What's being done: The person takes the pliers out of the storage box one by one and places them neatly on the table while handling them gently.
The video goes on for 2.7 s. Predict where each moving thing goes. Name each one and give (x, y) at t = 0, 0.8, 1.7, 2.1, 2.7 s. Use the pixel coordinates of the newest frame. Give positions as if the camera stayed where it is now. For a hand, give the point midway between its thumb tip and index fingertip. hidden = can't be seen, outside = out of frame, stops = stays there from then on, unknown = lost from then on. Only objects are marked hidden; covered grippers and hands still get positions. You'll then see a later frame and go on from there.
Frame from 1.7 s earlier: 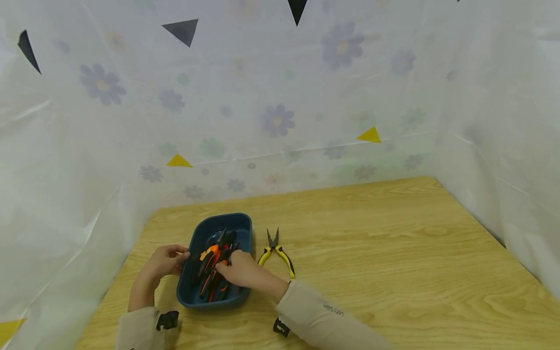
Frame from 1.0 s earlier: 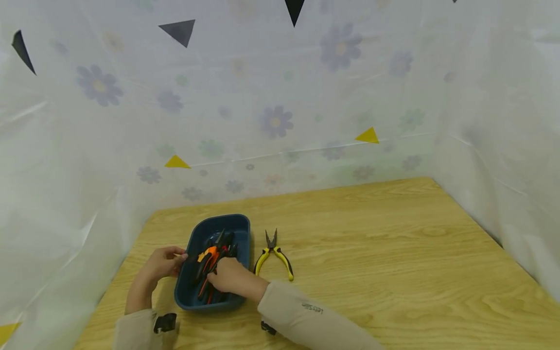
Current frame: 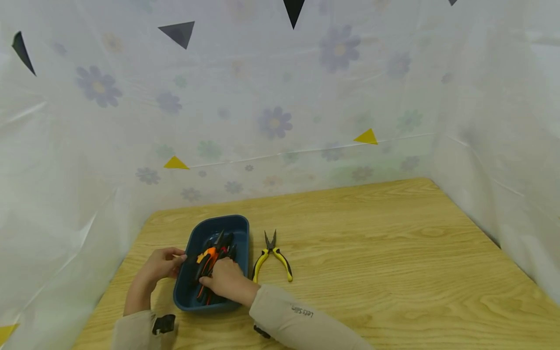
black and orange long-nose pliers: (215, 271) (214, 269) (214, 265) (215, 262) (224, 241)
right hand: (210, 285) (214, 274) (210, 278) (211, 275) (222, 251)

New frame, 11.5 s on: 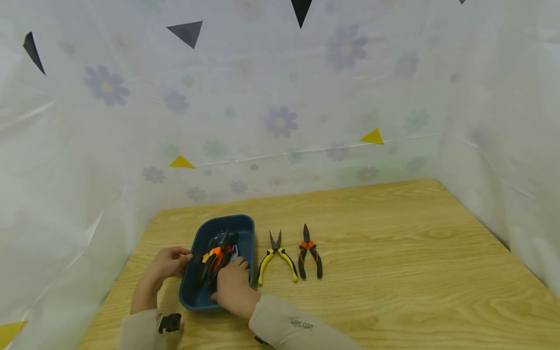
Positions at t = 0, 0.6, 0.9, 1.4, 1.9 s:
right hand: (224, 285) (229, 279) (228, 279) (230, 273) (232, 275)

